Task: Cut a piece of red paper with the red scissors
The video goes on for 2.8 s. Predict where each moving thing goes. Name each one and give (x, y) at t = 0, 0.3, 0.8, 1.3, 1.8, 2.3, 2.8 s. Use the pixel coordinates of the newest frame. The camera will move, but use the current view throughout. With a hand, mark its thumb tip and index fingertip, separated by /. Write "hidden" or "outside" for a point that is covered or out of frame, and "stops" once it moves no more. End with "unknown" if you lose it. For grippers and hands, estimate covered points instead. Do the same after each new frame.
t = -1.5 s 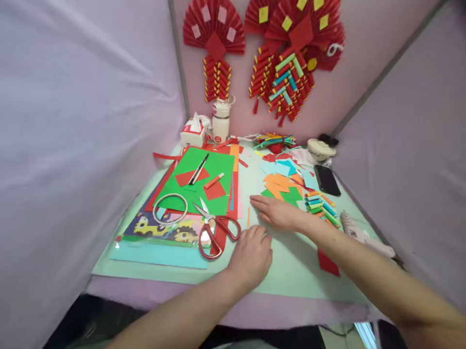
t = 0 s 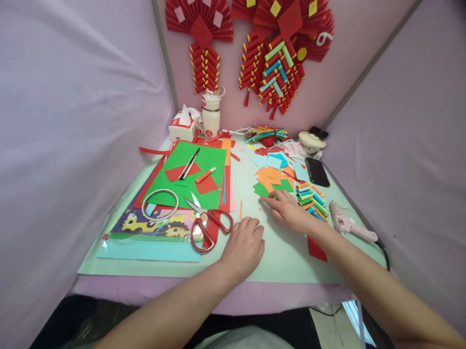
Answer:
right hand: (274, 209)/(260, 200) (275, 215)/(259, 209) (271, 221)/(259, 211) (271, 217)/(258, 210) (270, 216)/(258, 212) (263, 215)/(260, 213) (263, 213)/(260, 217)

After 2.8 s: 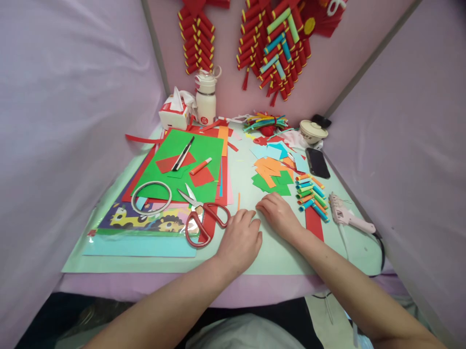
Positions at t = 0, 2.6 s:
right hand: (261, 206)/(258, 209) (346, 317)/(345, 323)

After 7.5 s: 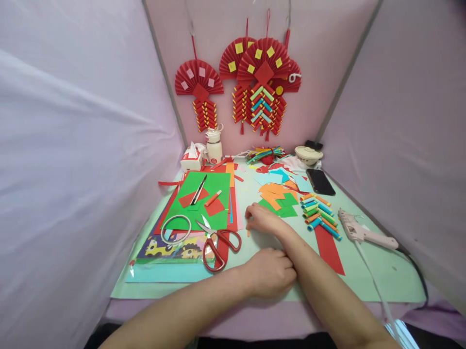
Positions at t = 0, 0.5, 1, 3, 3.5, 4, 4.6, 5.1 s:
red-handled scissors: (215, 237) (215, 237) (215, 237) (215, 237) (215, 238) (220, 239) (280, 217) (275, 233)
larger red paper piece: (193, 198) (193, 198) (193, 198) (193, 198) (196, 197) (191, 184) (243, 199) (237, 222)
black and white pen: (198, 190) (198, 190) (198, 190) (198, 190) (198, 190) (210, 190) stops
left hand: (293, 282)/(287, 281) (292, 281)/(285, 283) (292, 281)/(283, 282) (280, 276)/(277, 276) (192, 196)/(190, 192) (190, 187)/(186, 185) (246, 207)/(247, 189) (242, 218)/(246, 207)
right hand: (248, 226)/(247, 220) (254, 216)/(248, 216) (254, 216)/(251, 219) (234, 222)/(235, 226) (218, 259)/(224, 241) (227, 253)/(230, 240) (270, 227)/(274, 218) (279, 252)/(275, 238)

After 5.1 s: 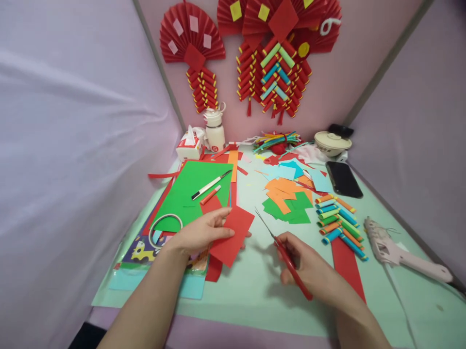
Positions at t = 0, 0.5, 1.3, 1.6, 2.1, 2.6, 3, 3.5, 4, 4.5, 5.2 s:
red-handled scissors: (281, 248) (276, 256) (287, 282) (291, 295) (297, 310) (302, 316) (303, 316) stops
larger red paper piece: (233, 236) (230, 242) (236, 267) (241, 276) (245, 289) (247, 291) stops
left hand: (239, 233)/(245, 215) (238, 235)/(246, 228) (246, 262)/(261, 252) (252, 271)/(265, 263) (258, 283)/(271, 277) (260, 287)/(274, 280) (261, 286)/(274, 277) (262, 287)/(275, 278) (263, 288)/(276, 279) (262, 279)/(273, 280) (263, 281)/(272, 277)
right hand: (283, 276)/(280, 257) (274, 283)/(277, 262) (283, 308)/(286, 288) (286, 322)/(295, 306) (294, 336)/(299, 323) (292, 340)/(309, 332) (295, 339)/(311, 333) (298, 335)/(312, 331) (294, 335)/(317, 335) (308, 333)/(315, 333) (304, 340)/(313, 332)

